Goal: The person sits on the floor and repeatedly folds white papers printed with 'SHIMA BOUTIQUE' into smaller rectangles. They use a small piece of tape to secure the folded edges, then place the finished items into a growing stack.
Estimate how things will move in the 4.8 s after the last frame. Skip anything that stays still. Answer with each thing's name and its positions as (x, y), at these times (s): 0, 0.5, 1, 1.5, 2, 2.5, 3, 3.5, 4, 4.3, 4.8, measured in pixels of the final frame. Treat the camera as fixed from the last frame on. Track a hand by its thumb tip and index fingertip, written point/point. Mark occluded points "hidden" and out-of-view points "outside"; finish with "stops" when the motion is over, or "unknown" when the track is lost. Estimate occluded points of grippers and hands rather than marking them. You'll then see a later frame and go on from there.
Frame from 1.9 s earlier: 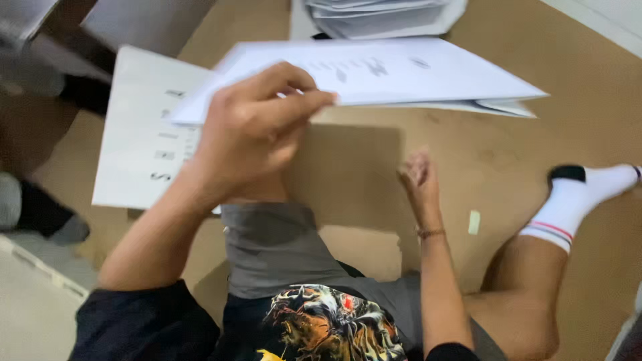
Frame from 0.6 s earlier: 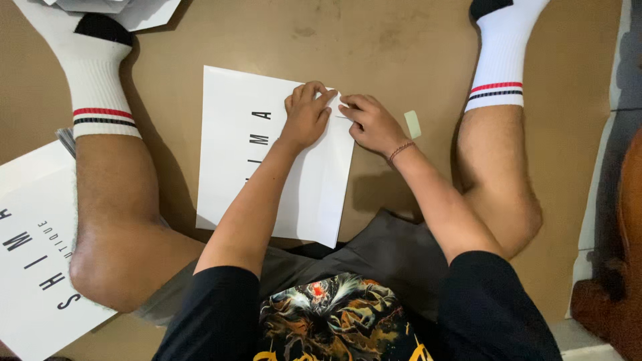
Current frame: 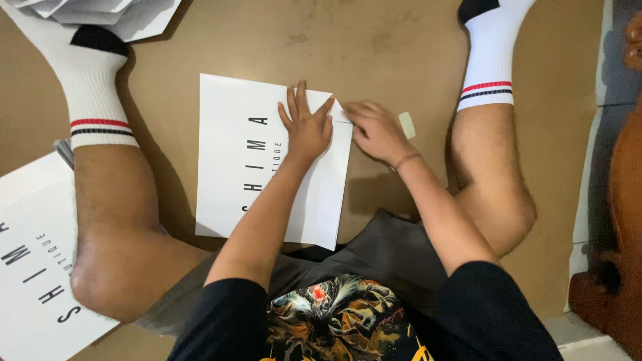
white SHIMA BOUTIQUE paper bag: (273, 160) (252, 139) (251, 141) (275, 127) (285, 120) (293, 132) (278, 153) (285, 153) (291, 126) (246, 120) (236, 124)
small pale green tape-like strip: (406, 125) (336, 93) (357, 143) hidden hidden hidden (364, 145) stops
left hand: (332, 120)/(334, 102) (327, 121)/(330, 96) (327, 127)/(325, 108) (344, 140)/(328, 89) (341, 221)/(331, 168) (234, 215)/(250, 196) (268, 241)/(265, 210) (284, 227)/(282, 226) (309, 190)/(286, 133) (323, 172)/(301, 148) (310, 156)/(304, 134)
right hand: (356, 129)/(338, 115) (346, 94)/(338, 91) (361, 146)/(356, 143) (364, 106)/(356, 99) (340, 208)/(362, 132) (368, 193)/(347, 183) (339, 227)/(321, 221) (326, 227)/(322, 215) (348, 166)/(336, 153) (323, 155)/(325, 154) (328, 162)/(324, 145)

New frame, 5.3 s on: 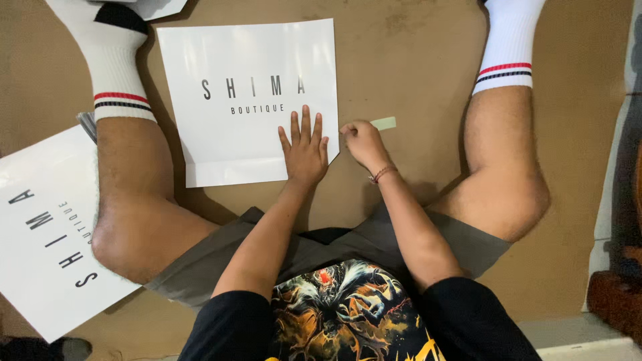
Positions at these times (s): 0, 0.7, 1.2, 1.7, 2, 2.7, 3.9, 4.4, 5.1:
white SHIMA BOUTIQUE paper bag: (251, 103) (257, 94) (254, 94) (289, 93) (275, 94) (275, 93) (269, 97) (259, 92) (260, 100)
small pale green tape-like strip: (383, 123) (347, 104) (309, 181) (356, 162) hidden hidden (369, 121) hidden hidden
left hand: (326, 137)/(320, 114) (344, 143)/(322, 109) (317, 135)/(312, 112) (314, 159)/(302, 152) (324, 163)/(309, 122) (335, 166)/(304, 115) (325, 148)/(299, 108) (315, 163)/(311, 154) (312, 214)/(294, 159)
right hand: (346, 132)/(342, 133) (345, 105)/(346, 103) (329, 182)/(316, 176) (311, 156)/(325, 142) (355, 143)/(344, 129) (331, 153)/(341, 150) (373, 128)/(376, 136) (341, 148)/(336, 150) (308, 209)/(326, 149)

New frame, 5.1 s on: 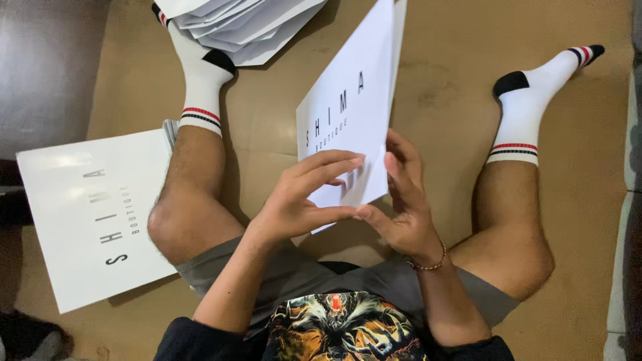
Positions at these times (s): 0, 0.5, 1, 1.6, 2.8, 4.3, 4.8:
white SHIMA BOUTIQUE paper bag: (349, 120) (363, 109) (317, 104) (331, 118) (310, 133) (311, 134) (331, 127)
small pale green tape-like strip: hidden hidden hidden (403, 173) (403, 173) (344, 209) (377, 208)
left hand: (362, 213)/(362, 165) (327, 190)/(349, 174) (301, 185)/(275, 178) (318, 177)/(318, 169) (363, 179)/(360, 159) (360, 175)/(359, 158) (267, 163)/(260, 146)
right hand: (361, 208)/(393, 155) (377, 163)/(405, 172) (362, 179)/(355, 170) (353, 179)/(351, 174) (373, 194)/(372, 180) (354, 221)/(349, 216) (388, 186)/(376, 167)

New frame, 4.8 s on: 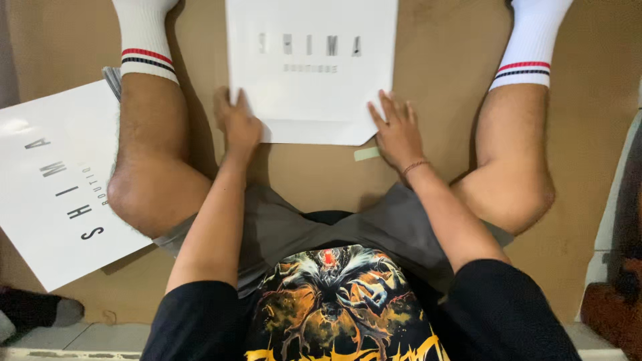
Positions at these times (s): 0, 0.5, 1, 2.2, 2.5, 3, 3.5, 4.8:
white SHIMA BOUTIQUE paper bag: (311, 60) (336, 68) (328, 75) (340, 78) (336, 80) (343, 84) (335, 72) (340, 67)
small pale green tape-like strip: (366, 153) (366, 153) (366, 153) (370, 83) (297, 177) (451, 86) (448, 98) (448, 98)
left hand: (241, 111)/(231, 91) (279, 95)/(256, 81) (300, 86)/(283, 58) (312, 98)/(306, 105) (315, 96)/(306, 101) (323, 131)/(317, 76) (259, 87)/(265, 87) (307, 114)/(287, 87)
right hand: (382, 128)/(368, 106) (404, 93)/(417, 89) (371, 91)/(401, 68) (378, 96)/(372, 96) (312, 184)/(309, 184) (463, 90)/(461, 79) (410, 95)/(401, 96) (312, 117)/(317, 93)

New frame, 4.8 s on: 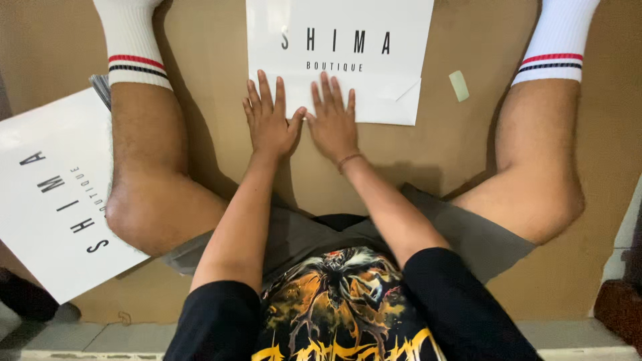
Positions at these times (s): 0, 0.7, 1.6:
white SHIMA BOUTIQUE paper bag: (337, 52) (318, 52) outside
left hand: (304, 107)/(281, 78) (254, 80)/(225, 68) (48, 126)/(19, 119)
right hand: (309, 110)/(313, 83) (387, 124)/(390, 102) (301, 115)/(309, 119)

